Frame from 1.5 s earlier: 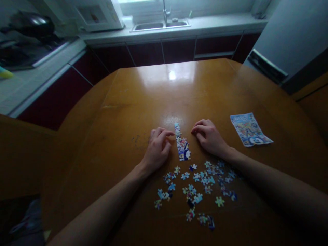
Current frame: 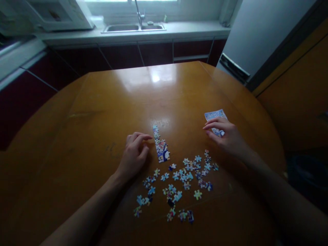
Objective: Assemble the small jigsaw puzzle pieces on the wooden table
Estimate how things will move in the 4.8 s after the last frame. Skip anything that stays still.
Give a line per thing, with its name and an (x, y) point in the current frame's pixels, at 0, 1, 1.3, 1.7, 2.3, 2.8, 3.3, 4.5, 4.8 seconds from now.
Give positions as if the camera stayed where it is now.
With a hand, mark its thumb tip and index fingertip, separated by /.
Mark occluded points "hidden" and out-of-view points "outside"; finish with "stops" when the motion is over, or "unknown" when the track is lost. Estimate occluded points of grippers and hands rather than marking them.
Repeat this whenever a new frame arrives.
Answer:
right hand: (207, 132)/(204, 132) (208, 131)/(205, 131) (206, 134)/(203, 134) (205, 140)/(202, 139) (204, 143)/(202, 144) (203, 146)/(201, 145) (197, 154)/(193, 155) stops

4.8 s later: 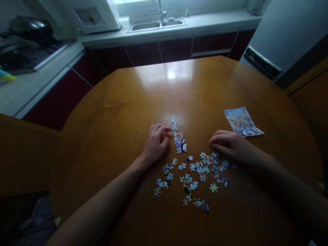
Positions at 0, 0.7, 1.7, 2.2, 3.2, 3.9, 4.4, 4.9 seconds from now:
right hand: (213, 147)/(211, 147) (213, 146)/(210, 147) (170, 173)/(173, 178) (166, 173)/(167, 174) (196, 175)/(195, 179) (193, 184)/(192, 188) (184, 182)/(177, 183) (182, 177)/(180, 181)

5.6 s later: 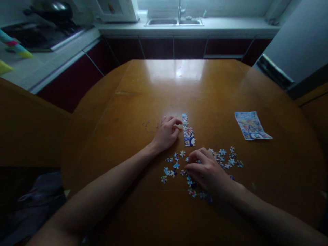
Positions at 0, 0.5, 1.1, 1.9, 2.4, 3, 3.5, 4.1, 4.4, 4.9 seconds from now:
multicolored jigsaw piece: (183, 172) (197, 161) (191, 122) (189, 125) stops
right hand: (188, 170)/(187, 174) (197, 161)/(197, 165) (194, 122)/(192, 124) (191, 125)/(189, 127) (191, 125)/(189, 127) (199, 122)/(194, 124) (198, 123)/(193, 125) (197, 122)/(192, 125) stops

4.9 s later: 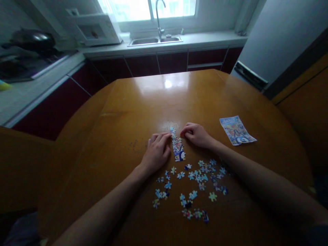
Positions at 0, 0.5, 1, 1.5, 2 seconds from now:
light green jigsaw piece: (213, 197) (213, 197) (213, 201) (185, 135) (177, 136)
right hand: (185, 134)/(181, 136) (211, 179)/(208, 184) (219, 198)/(218, 206) (186, 137)/(183, 134) (179, 136)/(177, 137)

